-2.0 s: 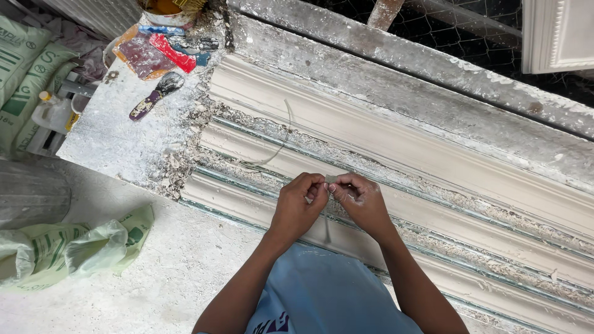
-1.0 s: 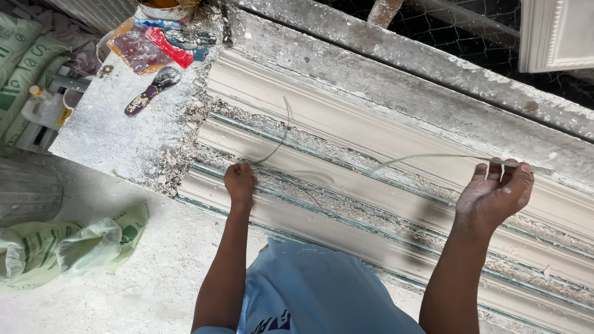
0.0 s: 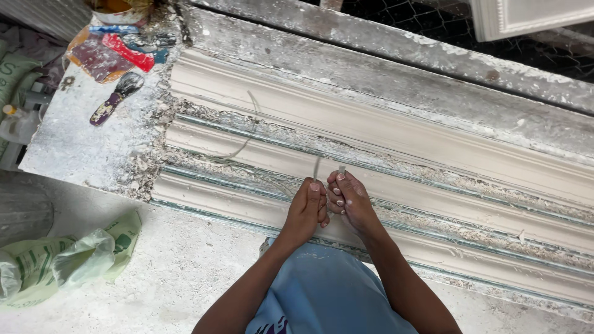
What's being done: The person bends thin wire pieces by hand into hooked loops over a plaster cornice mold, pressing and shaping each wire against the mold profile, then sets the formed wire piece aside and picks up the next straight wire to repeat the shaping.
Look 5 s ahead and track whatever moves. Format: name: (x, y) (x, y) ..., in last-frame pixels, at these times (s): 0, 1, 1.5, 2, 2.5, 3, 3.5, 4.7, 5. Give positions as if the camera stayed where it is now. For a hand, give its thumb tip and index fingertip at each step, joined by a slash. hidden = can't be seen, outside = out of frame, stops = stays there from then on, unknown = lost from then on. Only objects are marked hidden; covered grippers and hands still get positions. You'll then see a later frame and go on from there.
thin green wire: (329, 176) (363, 207) (394, 187) (395, 176) (392, 220) (386, 208) (388, 204) (388, 193) (401, 194)
left hand: (315, 185)/(325, 194) (354, 217)/(368, 210) (369, 188)/(371, 187) (375, 209)/(374, 205) (396, 239)/(396, 243) (382, 204)/(383, 207) (384, 200)/(382, 201) (386, 195)/(383, 195) (401, 196)/(394, 197)
right hand: (340, 176)/(331, 182) (362, 211)/(355, 211) (374, 192)/(363, 180) (376, 188)/(365, 191) (379, 238)/(374, 237) (388, 205)/(391, 204) (389, 204)/(398, 203) (384, 198)/(387, 193) (398, 198)/(402, 196)

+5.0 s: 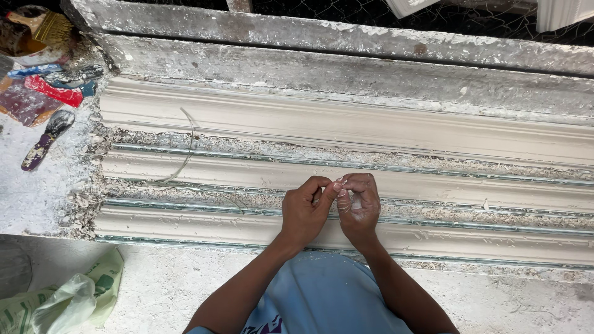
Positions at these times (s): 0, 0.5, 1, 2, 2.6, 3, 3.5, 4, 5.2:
thin green wire: (339, 184) (343, 188) (333, 184) (329, 188) (324, 184) (328, 188) (339, 196) (311, 196) (320, 190)
left hand: (337, 186)/(333, 188) (339, 193)/(340, 186) (324, 190)/(330, 190) (319, 204)/(332, 202) (296, 177)/(306, 184) (328, 210)/(330, 209) (318, 205)/(327, 214) (307, 173)/(302, 169) (305, 194)/(310, 197)
right hand: (337, 188)/(340, 186) (350, 187)/(352, 186) (332, 191)/(324, 189) (353, 176)/(353, 180) (350, 184)/(354, 186) (347, 188)/(351, 188) (355, 185)/(356, 187) (327, 218)/(335, 216) (344, 177)/(345, 178)

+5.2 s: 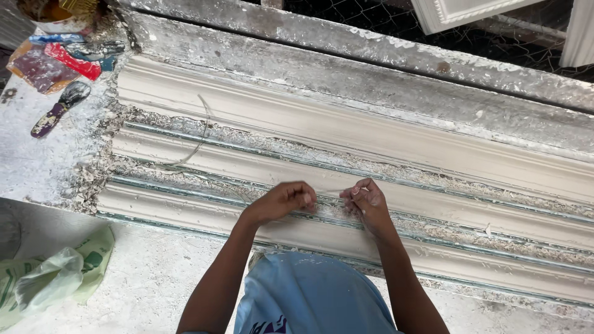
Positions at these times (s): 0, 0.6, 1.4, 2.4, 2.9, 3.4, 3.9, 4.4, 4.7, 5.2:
thin green wire: (329, 194) (280, 149) stops
thin green wire: (202, 137) (202, 137) (298, 165) (255, 174) (245, 177) (271, 158) (264, 152) (242, 162) (256, 193) (245, 183)
left hand: (314, 196)/(318, 200) (245, 143)/(250, 141) (281, 201)/(291, 184) (267, 193)/(271, 203) (242, 183)/(254, 169) (253, 169)/(259, 169) (262, 186)/(263, 184) (250, 198)/(252, 189) (256, 213)/(255, 214) (258, 176)/(263, 182)
right hand: (354, 184)/(354, 186) (359, 192)/(354, 187) (323, 169)/(317, 166) (278, 173)/(268, 173) (268, 184)/(267, 184) (292, 165)/(290, 155) (274, 173)/(269, 170) (272, 188)/(270, 190) (276, 215)/(274, 216) (265, 182)/(268, 180)

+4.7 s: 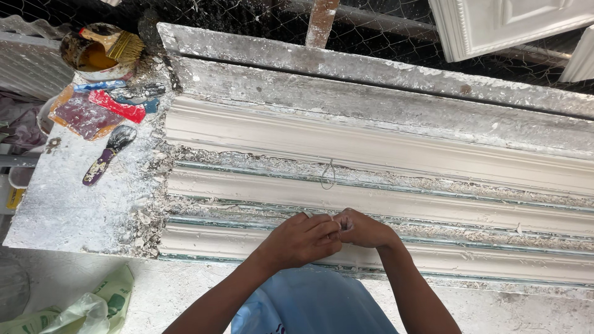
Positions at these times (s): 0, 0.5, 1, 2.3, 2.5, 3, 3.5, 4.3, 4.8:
thin green wire: (338, 223) (323, 215) (323, 211) (315, 206) (312, 207) (318, 209) (326, 208) (339, 224) (316, 199)
left hand: (331, 240)/(333, 242) (316, 204)/(321, 209) (317, 206)/(316, 206) (307, 205)/(312, 206) (308, 206)/(310, 207) (319, 208)/(314, 210) (323, 211)/(321, 204) (324, 212)/(321, 232) (309, 200)/(315, 196)
right hand: (330, 238)/(327, 239) (323, 208)/(326, 207) (324, 212)/(331, 210) (314, 215)/(315, 203) (314, 210)/(315, 203) (324, 205)/(323, 206) (342, 199)/(339, 200) (358, 221)/(357, 229) (328, 219)/(322, 205)

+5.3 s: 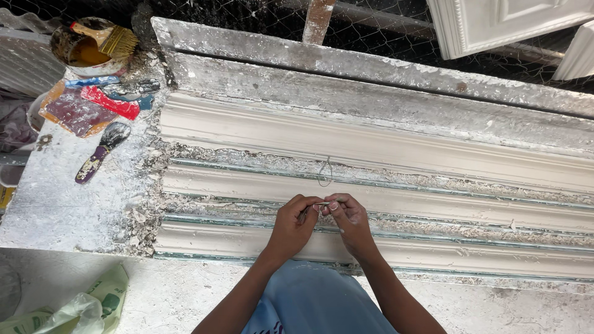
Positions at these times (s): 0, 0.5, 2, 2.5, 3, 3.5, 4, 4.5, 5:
thin green wire: (322, 203) (331, 218) (306, 211) (333, 230) (308, 223) (328, 191) (330, 182) stops
thin green wire: (252, 202) (252, 202) (252, 202) (252, 202) (252, 202) (280, 215) (286, 214) (309, 219) (316, 227)
left hand: (316, 209)/(322, 203) (326, 234)/(336, 237) (305, 191)/(298, 192) (329, 245)/(332, 246) (304, 189)/(297, 190) (284, 214)/(287, 208) (295, 227)/(305, 223) (342, 249)/(352, 242) (333, 237)/(346, 227)
right hand: (333, 204)/(327, 196) (344, 205)/(340, 207) (316, 223)/(324, 224) (335, 210)/(339, 211) (314, 226)/(317, 226) (337, 169)/(332, 173) (352, 176)/(354, 169) (337, 232)/(306, 225) (345, 212)/(335, 217)

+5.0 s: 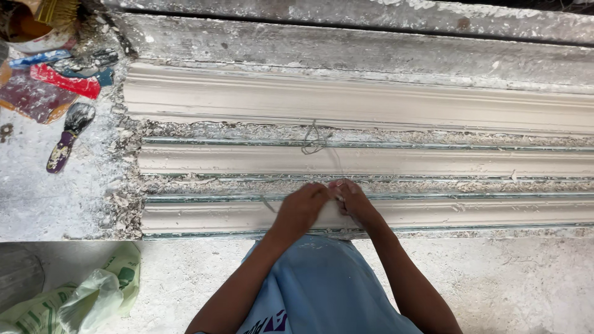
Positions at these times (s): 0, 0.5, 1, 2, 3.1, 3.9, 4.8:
thin green wire: (302, 195) (332, 183) (385, 178) (381, 169) (401, 163) (384, 180) (393, 187)
thin green wire: (338, 172) (380, 173) (383, 156) stops
left hand: (322, 202)/(334, 192) (324, 161)/(333, 160) (364, 193)/(371, 197) (371, 174)/(375, 182) (370, 178)/(369, 176) (384, 210)/(391, 206) (375, 176)/(379, 182)
right hand: (334, 175)/(325, 181) (376, 176)/(364, 181) (377, 172)/(369, 174) (374, 171)/(360, 171) (371, 177)/(355, 173) (376, 198)/(367, 199) (387, 179)/(389, 178)

